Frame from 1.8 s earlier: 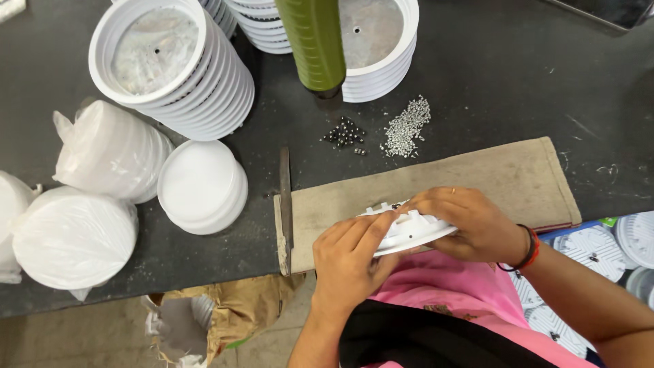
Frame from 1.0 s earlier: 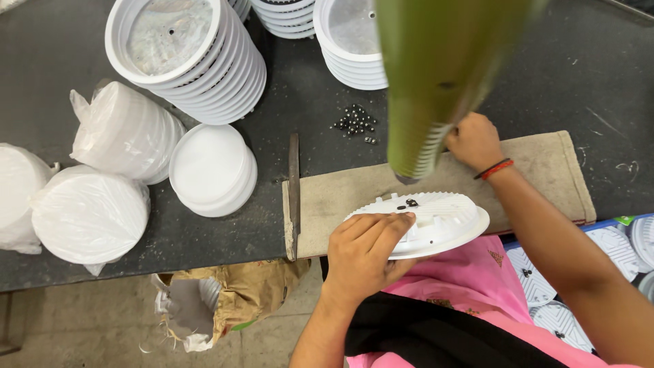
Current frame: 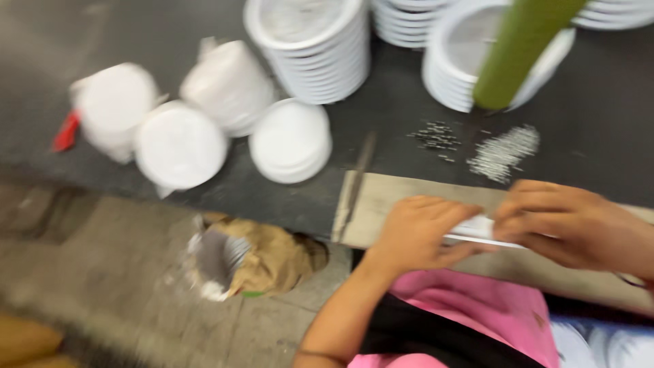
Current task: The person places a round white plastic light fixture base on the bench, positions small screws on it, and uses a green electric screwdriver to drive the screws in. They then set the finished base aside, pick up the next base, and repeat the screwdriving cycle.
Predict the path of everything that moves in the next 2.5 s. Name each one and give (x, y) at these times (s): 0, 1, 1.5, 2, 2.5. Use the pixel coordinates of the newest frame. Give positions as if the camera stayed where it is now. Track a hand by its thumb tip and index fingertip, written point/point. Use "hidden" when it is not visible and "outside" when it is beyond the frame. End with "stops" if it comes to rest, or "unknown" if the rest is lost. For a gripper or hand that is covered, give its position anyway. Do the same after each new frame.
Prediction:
green electric screwdriver: (523, 49) (523, 49) outside outside outside
right hand: (513, 246)/(500, 236) (520, 234)/(507, 225) (570, 199)/(597, 160) (535, 211)/(571, 178) (508, 204)/(538, 163)

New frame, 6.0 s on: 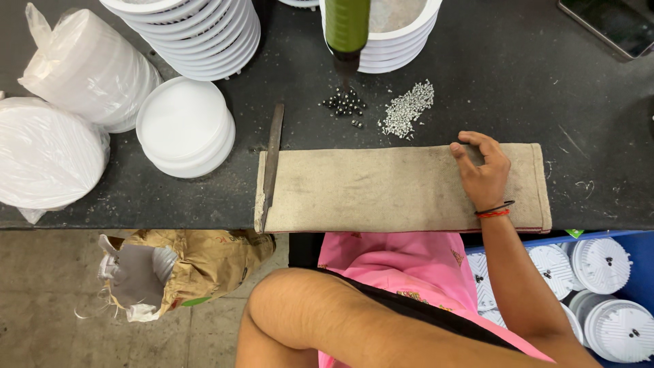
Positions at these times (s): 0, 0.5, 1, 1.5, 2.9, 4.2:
green electric screwdriver: (347, 29) (347, 29) (347, 29) (347, 29) (472, 85) (462, 120)
round white light fixture base: (386, 10) (386, 10) (386, 10) (386, 10) (368, 193) (371, 183)
right hand: (454, 145)/(463, 138) (454, 144)/(463, 137) (455, 144)/(464, 137) (448, 149)/(458, 138) (438, 83)/(450, 41) (384, 141)/(396, 125)

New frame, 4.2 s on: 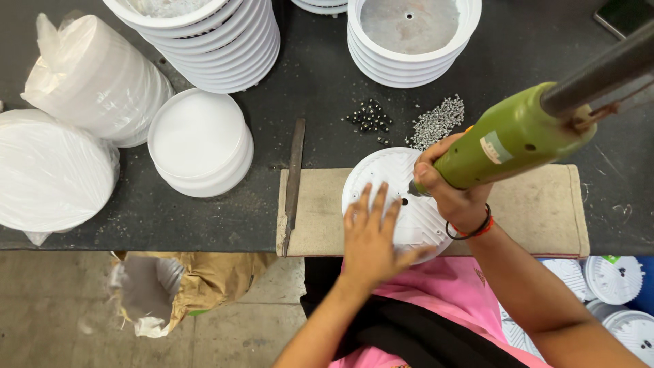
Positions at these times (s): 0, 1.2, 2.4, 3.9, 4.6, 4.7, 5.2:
green electric screwdriver: (501, 141) (526, 123) (514, 145) (518, 152) (506, 150) (494, 144) (576, 124)
round white light fixture base: (401, 204) (401, 206) (401, 207) (406, 206) (405, 205) (404, 204) (413, 241)
small black clip with screw: hidden hidden (407, 195) (402, 194) (402, 194) (402, 194) (406, 222)
left hand: (421, 237)/(392, 193) (397, 188)/(397, 182) (399, 199)/(401, 194) (380, 195)/(389, 184) (407, 212)/(391, 172) (407, 211)/(389, 171) (385, 271)/(410, 251)
right hand: (423, 166)/(438, 150) (429, 157)/(449, 140) (424, 169)/(440, 154) (422, 169)/(441, 151) (415, 169)/(429, 157) (411, 168)/(423, 152) (494, 109)/(513, 81)

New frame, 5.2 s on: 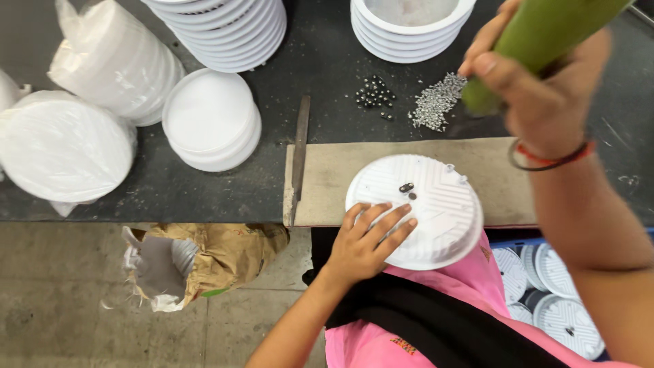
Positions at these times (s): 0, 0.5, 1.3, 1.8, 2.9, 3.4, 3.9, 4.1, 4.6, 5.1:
green electric screwdriver: (542, 41) outside (454, 6) stops
round white light fixture base: (414, 211) (403, 168) (397, 170) (397, 170) (441, 196) (430, 206) (434, 210) (439, 206) (439, 206) (439, 200)
translucent white diffuser cover: (208, 112) (208, 112) (332, 202) (434, 204) (461, 205) (448, 226) hidden hidden hidden hidden
left hand: (387, 238)/(410, 215) (351, 156)/(343, 143) (311, 229)/(305, 220) (394, 237)/(404, 213) (439, 239)/(428, 186) (421, 232)/(423, 194) (422, 234)/(430, 197) (431, 233)/(430, 193) (434, 232)/(429, 199) (435, 225)/(429, 188)
right hand: (487, 64)/(505, 36) (491, 79)/(511, 54) (437, 187)/(444, 168) (469, 212)/(466, 195) (446, 208)/(487, 175) (442, 216)/(461, 182) (478, 190)/(478, 169) (469, 116)/(465, 112) (451, 119)/(451, 113) (469, 156)/(464, 147)

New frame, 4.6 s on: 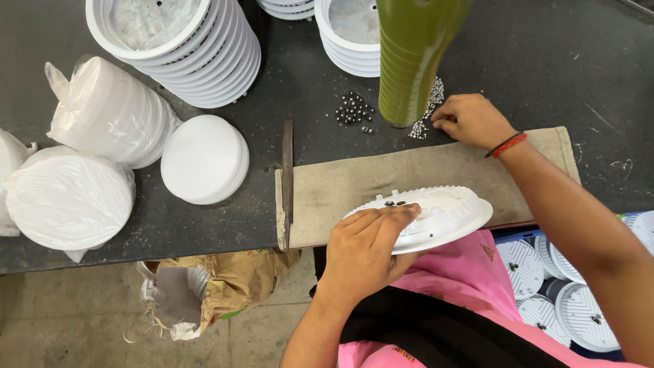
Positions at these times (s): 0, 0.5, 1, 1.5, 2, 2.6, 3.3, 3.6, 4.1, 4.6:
green electric screwdriver: (417, 56) (417, 56) (417, 56) (414, 27) (572, 88) (568, 75) (421, 15) stops
round white light fixture base: (419, 219) (418, 212) (411, 210) (416, 207) (406, 199) (406, 195) (366, 206) (359, 206) (402, 202) (410, 206)
small black clip with screw: (389, 203) hidden hidden hidden hidden hidden hidden hidden hidden (401, 186)
left hand: (419, 243)/(409, 213) (420, 236)/(407, 202) (425, 230)/(409, 195) (427, 225)/(406, 192) (423, 214)/(401, 182) (424, 211)/(401, 179) (367, 225)/(343, 198) (295, 239)/(301, 208) (393, 219)/(385, 180) (410, 230)/(394, 195)
right hand: (433, 123)/(432, 117) (448, 162)/(441, 155) (453, 226)/(435, 216) (362, 107)/(363, 57) (462, 161)/(475, 112) (444, 164)/(467, 120) (417, 207)/(422, 134) (393, 231)/(399, 180) (418, 217)/(409, 184) (421, 119)/(426, 110)

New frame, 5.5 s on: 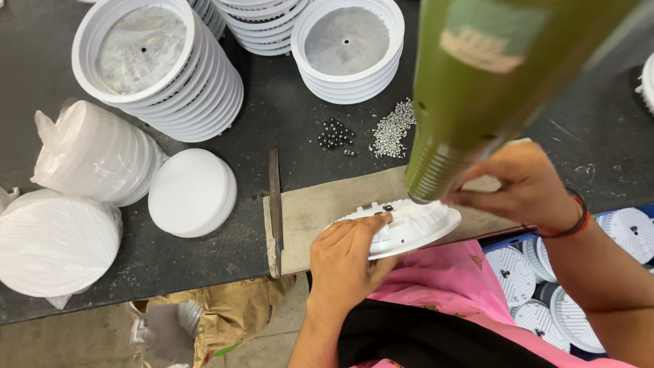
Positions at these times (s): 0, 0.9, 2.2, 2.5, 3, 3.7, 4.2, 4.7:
green electric screwdriver: (485, 82) (485, 82) (536, 116) (531, 131) (514, 122) (267, 60) stops
round white light fixture base: (394, 230) (389, 223) (395, 217) (391, 215) (386, 211) (385, 245) outside outside
translucent white diffuser cover: hidden hidden hidden hidden hidden (388, 255) outside outside
left hand: (398, 249)/(384, 218) (407, 239)/(389, 205) (409, 233)/(383, 201) (408, 229)/(383, 199) (403, 225)/(379, 197) (324, 241)/(322, 218) (295, 192)/(296, 172) (320, 108)/(315, 92)
right hand: (453, 201)/(447, 177) (437, 225)/(419, 224) (438, 183)/(453, 135) (425, 189)/(448, 153) (404, 198)/(428, 153) (436, 265)/(435, 233) outside outside

